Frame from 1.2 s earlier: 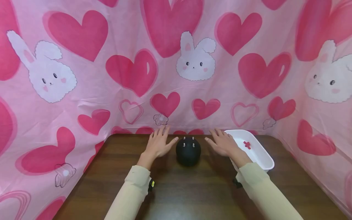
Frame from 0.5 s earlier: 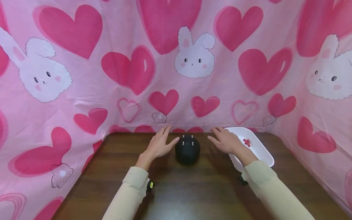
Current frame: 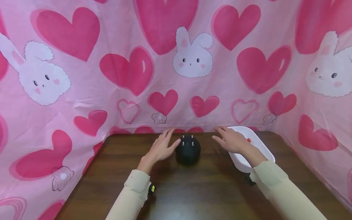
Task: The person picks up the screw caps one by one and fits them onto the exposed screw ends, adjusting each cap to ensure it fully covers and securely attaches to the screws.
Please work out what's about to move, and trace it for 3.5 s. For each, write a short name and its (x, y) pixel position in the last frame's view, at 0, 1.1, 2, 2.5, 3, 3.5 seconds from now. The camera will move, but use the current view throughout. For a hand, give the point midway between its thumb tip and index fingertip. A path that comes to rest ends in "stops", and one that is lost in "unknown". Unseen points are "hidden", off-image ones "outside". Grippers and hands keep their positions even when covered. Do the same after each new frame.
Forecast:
left hand: (177, 136) (185, 142) stops
right hand: (215, 134) (224, 134) (231, 134) (234, 133) (239, 134) (240, 135)

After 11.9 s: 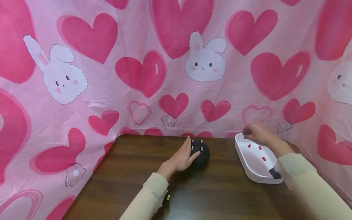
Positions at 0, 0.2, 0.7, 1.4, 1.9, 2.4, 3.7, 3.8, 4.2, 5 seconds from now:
right hand: (245, 137) (243, 138) (239, 139) (236, 141) (230, 141) (226, 142) (215, 142) (215, 142) (211, 141) (207, 141)

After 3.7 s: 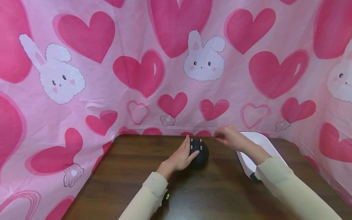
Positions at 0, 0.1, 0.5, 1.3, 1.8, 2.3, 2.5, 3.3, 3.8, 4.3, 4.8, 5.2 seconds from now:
small red screw cap: hidden hidden (211, 137) (205, 138) (203, 138) (200, 138) (199, 138) (196, 138) (195, 139) (193, 138) stops
right hand: (215, 141) (214, 141) (211, 141) (206, 140) (202, 141) (199, 141) (198, 141) (195, 142) (194, 142) (192, 141) stops

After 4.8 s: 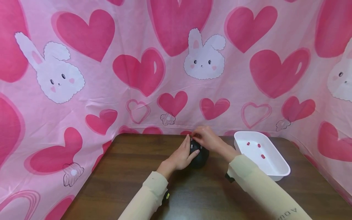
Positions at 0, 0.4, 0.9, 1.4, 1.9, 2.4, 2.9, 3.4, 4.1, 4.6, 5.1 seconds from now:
right hand: (191, 139) (190, 139) (190, 139) (190, 140) (190, 141) (194, 140) (200, 140) (210, 138) (219, 137) (229, 136) (236, 135)

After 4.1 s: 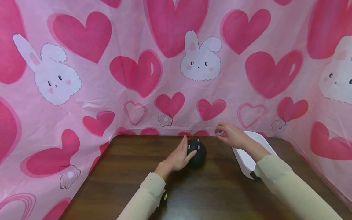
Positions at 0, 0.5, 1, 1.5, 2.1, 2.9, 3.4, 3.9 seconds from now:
right hand: (216, 137) (226, 136) (232, 135) (238, 135) (244, 138) (251, 146) unknown

